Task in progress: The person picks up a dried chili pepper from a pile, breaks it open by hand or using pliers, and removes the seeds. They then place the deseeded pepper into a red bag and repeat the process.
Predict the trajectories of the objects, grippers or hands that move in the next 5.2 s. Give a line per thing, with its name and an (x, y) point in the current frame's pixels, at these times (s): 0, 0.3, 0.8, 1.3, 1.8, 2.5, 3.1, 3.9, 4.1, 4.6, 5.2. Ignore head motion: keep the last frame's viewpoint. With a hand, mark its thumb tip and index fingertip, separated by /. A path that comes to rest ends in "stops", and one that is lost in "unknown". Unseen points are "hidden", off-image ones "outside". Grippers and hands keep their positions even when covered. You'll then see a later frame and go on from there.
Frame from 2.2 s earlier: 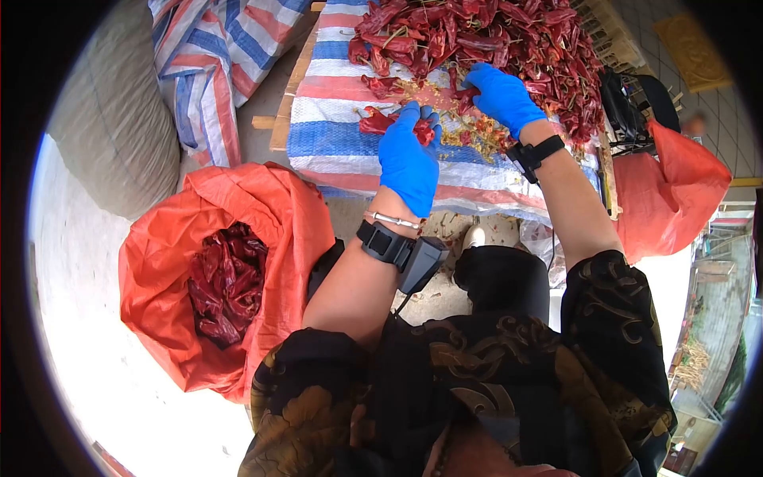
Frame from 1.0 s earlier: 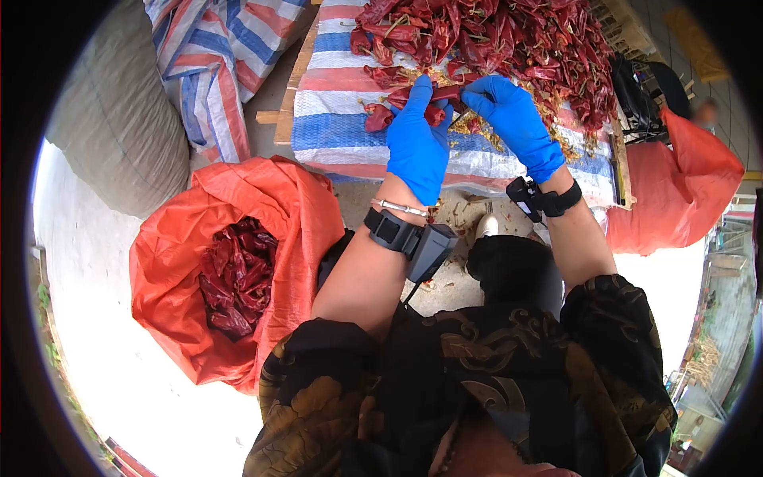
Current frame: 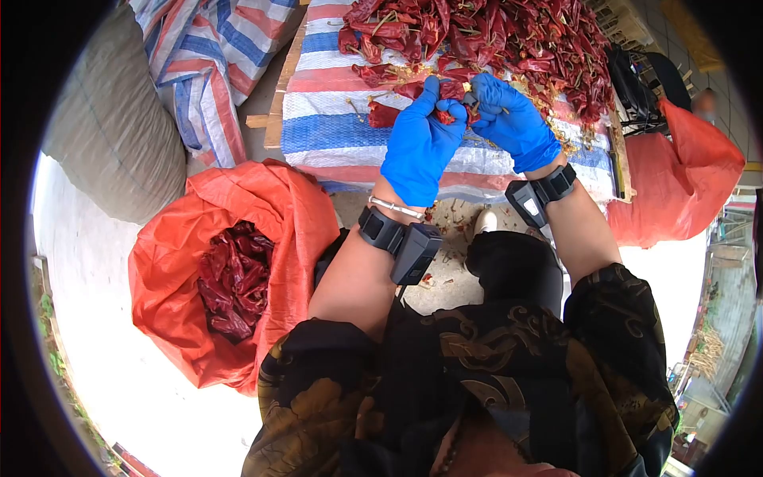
handful of dried red chili peppers: (429, 105) (432, 99) (441, 107) (433, 104) (440, 106) (393, 92) (332, 89) (389, 98) (395, 102) (406, 105) (429, 104)
left hand: (425, 88)/(434, 77) (404, 82)/(412, 69) (433, 83)/(440, 79) (428, 78)/(430, 74) (426, 88)/(435, 77) (374, 69)/(388, 60) (317, 73)/(315, 59) (387, 80)/(384, 68) (399, 96)/(391, 75) (414, 97)/(408, 75) (419, 83)/(423, 73)
right hand: (488, 90)/(473, 88) (491, 78)/(473, 81) (506, 63)/(479, 63) (459, 89)/(464, 84) (472, 90)/(468, 96) (488, 87)/(497, 63) (418, 98)/(424, 89) (490, 71)/(485, 55) (476, 79)/(465, 65) (500, 43)/(497, 35) (462, 57)/(441, 45)

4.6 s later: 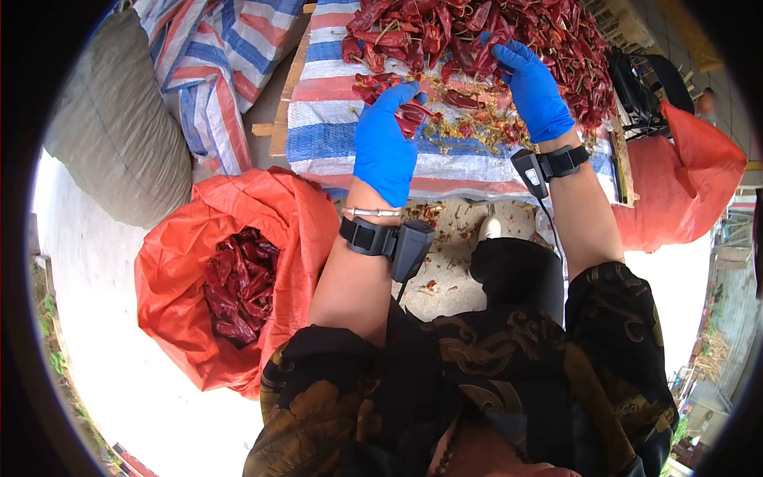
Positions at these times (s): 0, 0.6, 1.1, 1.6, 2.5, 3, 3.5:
handful of dried red chili peppers: (409, 114) (431, 114) (434, 122) (441, 126) (407, 113) (423, 119) (433, 115)
left hand: (416, 106)/(410, 85) (421, 93)/(425, 83) (447, 121)/(444, 93) (438, 107)/(450, 98) (401, 92)/(402, 83) (416, 97)/(418, 90) (423, 91)/(425, 83)
right hand: (500, 51)/(497, 43) (462, 68)/(441, 56) (453, 120)/(458, 115) (484, 113)/(474, 125) (458, 105)/(454, 77) (488, 75)/(485, 67) (473, 95)/(470, 87)

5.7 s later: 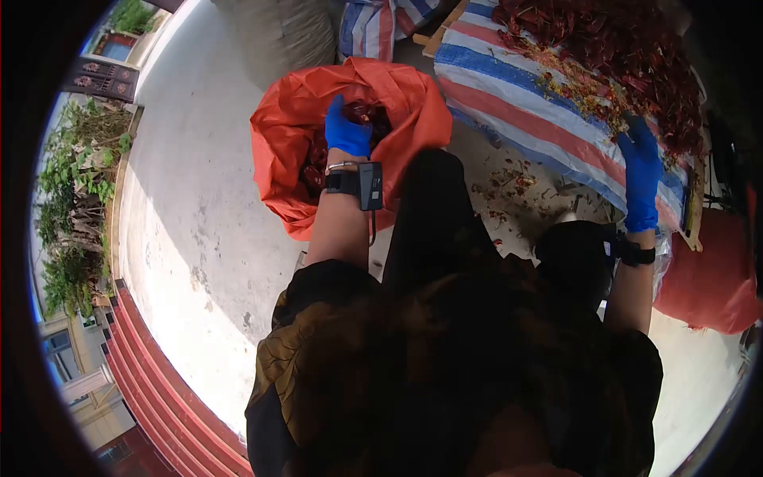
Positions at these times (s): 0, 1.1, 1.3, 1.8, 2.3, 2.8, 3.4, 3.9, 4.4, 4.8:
left hand: (348, 101)/(357, 100) (259, 100)/(274, 96) (289, 42)/(295, 35) (550, 28)/(568, 41) (585, 68)/(596, 76) (584, 57)/(594, 62) (582, 60)/(589, 63) (576, 52)/(579, 53) stops
right hand: (621, 136)/(629, 119) (647, 177)/(650, 164) (645, 180)/(647, 166) (628, 155)/(637, 131) (634, 56)/(645, 33) outside (604, 38)/(608, 21) outside (586, 7)/outside (591, 15)/outside

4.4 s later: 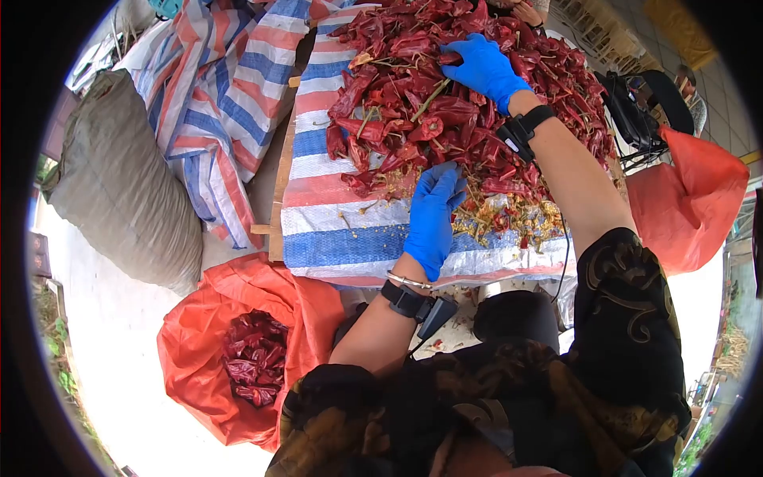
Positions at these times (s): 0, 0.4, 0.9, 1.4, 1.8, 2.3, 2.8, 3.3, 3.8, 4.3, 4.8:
dried red chili pepper: hidden hidden hidden hidden hidden (459, 160) (468, 166) (462, 159) (468, 161) (468, 173) (469, 187)
long green chili stem: (430, 99) (430, 99) (455, 80) (480, 62) (500, 49) (449, 124) (494, 124) (485, 126) (470, 113) hidden hidden
left hand: (448, 175)/(452, 167) (449, 175)/(451, 168) (448, 174)/(452, 167) (449, 171)/(454, 165) (459, 173)/(462, 165) (460, 170)/(461, 157) (469, 173)/(465, 159) (461, 168)/(465, 161) (467, 170)/(466, 161) (479, 181)/(483, 176) (479, 195)/(482, 188)
right hand: (445, 71)/(447, 49) (460, 97)/(449, 64) (417, 110)/(410, 102) (532, 26)/(518, 21) (506, 54)/(494, 46) (461, 132)/(449, 121) (487, 113)/(477, 114) (483, 108)/(458, 123) (476, 119)/(470, 136) (481, 131)/(468, 145) (496, 138)/(486, 151)

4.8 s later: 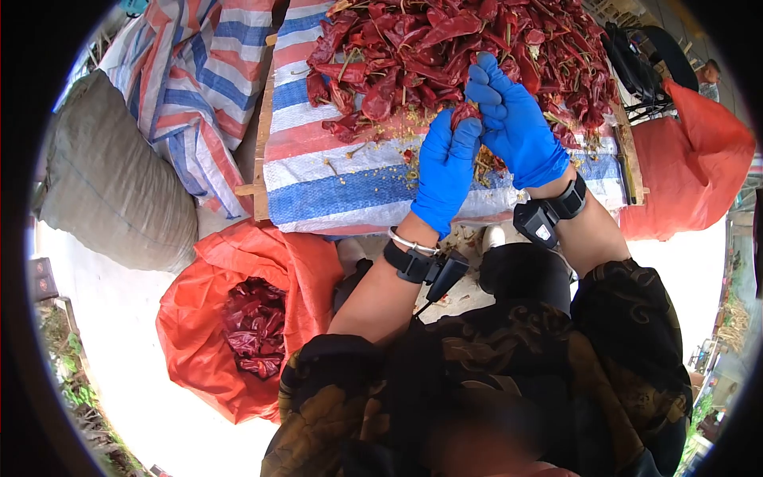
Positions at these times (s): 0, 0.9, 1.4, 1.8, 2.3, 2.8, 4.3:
dried red chili pepper: (464, 116) (464, 155) (446, 147) (446, 149) (441, 159) (435, 152) (484, 180)
left hand: (475, 123)/(479, 117) (482, 161)/(483, 156) (467, 156)/(464, 145) (461, 154)/(457, 142) (467, 160)/(457, 146) (464, 151)/(442, 125) (511, 193)/(493, 163)
right hand: (490, 63)/(480, 76) (560, 98)/(542, 99) (597, 126)/(601, 111) (566, 134)/(573, 133) (568, 124)/(570, 100) (477, 168)/(483, 155) (505, 161)/(509, 148)

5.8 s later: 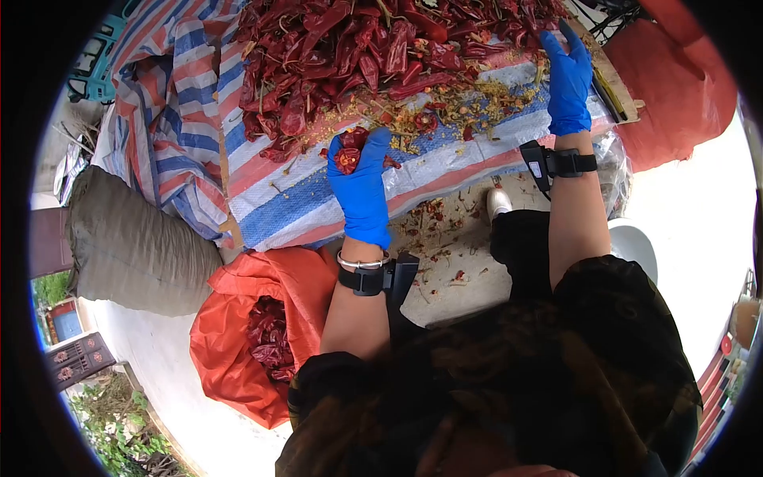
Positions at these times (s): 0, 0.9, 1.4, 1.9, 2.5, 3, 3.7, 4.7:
dried red chili pepper: (348, 156) (336, 152) (325, 152) (370, 145) (362, 154) (366, 137) (354, 146) (339, 149)
long dried red chili pepper: (423, 83) (415, 82) (356, 130) (388, 140) (386, 134) (395, 128) (385, 139) (363, 139)
left hand: (375, 132)/(369, 135) (361, 128)/(362, 122) (358, 128)/(338, 123) (414, 142)/(394, 132) (406, 139)/(391, 127) (413, 130)/(410, 131) (398, 139)/(399, 130) (386, 135)/(371, 122)
right hand: (542, 33)/(557, 21) (432, 95)/(418, 72) (385, 139)/(367, 95) (397, 124)/(399, 122) (409, 107)/(399, 108) (422, 98)/(420, 98) (499, 51)/(501, 15) (395, 118)/(393, 102)

